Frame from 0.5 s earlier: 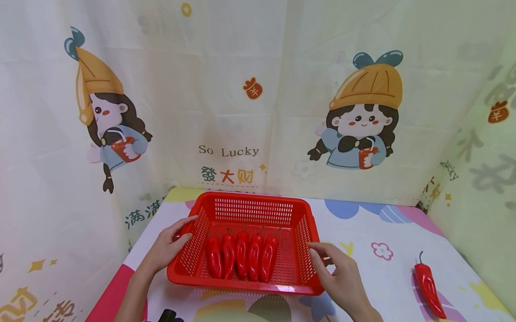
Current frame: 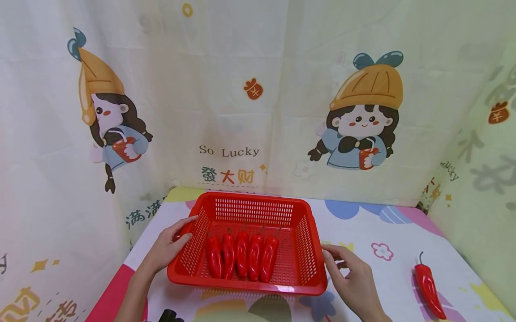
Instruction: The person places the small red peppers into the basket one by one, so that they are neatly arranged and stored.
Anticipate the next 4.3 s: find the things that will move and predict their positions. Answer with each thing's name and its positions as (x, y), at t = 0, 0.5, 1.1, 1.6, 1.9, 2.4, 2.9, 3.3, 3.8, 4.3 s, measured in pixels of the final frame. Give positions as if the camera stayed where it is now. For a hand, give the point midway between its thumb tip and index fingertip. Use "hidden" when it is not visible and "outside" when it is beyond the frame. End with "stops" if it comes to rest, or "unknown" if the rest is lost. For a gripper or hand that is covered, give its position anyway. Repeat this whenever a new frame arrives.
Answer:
right hand: (324, 255) (333, 258) (348, 259) (363, 257) (370, 258) (377, 258) (387, 258) (399, 262) (409, 267) (419, 276)

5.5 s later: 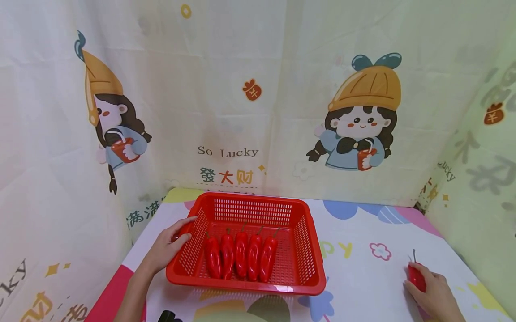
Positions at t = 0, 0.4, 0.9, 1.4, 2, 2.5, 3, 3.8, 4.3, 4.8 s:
small red chili pepper: (422, 287) (424, 287) (422, 281) (408, 269) (392, 256) (375, 251) (361, 246) (338, 241) (322, 239) (305, 242)
right hand: (413, 284) (415, 284) (413, 272) (400, 261) (384, 252) (367, 245) (353, 240) (331, 236) (312, 236) (296, 240)

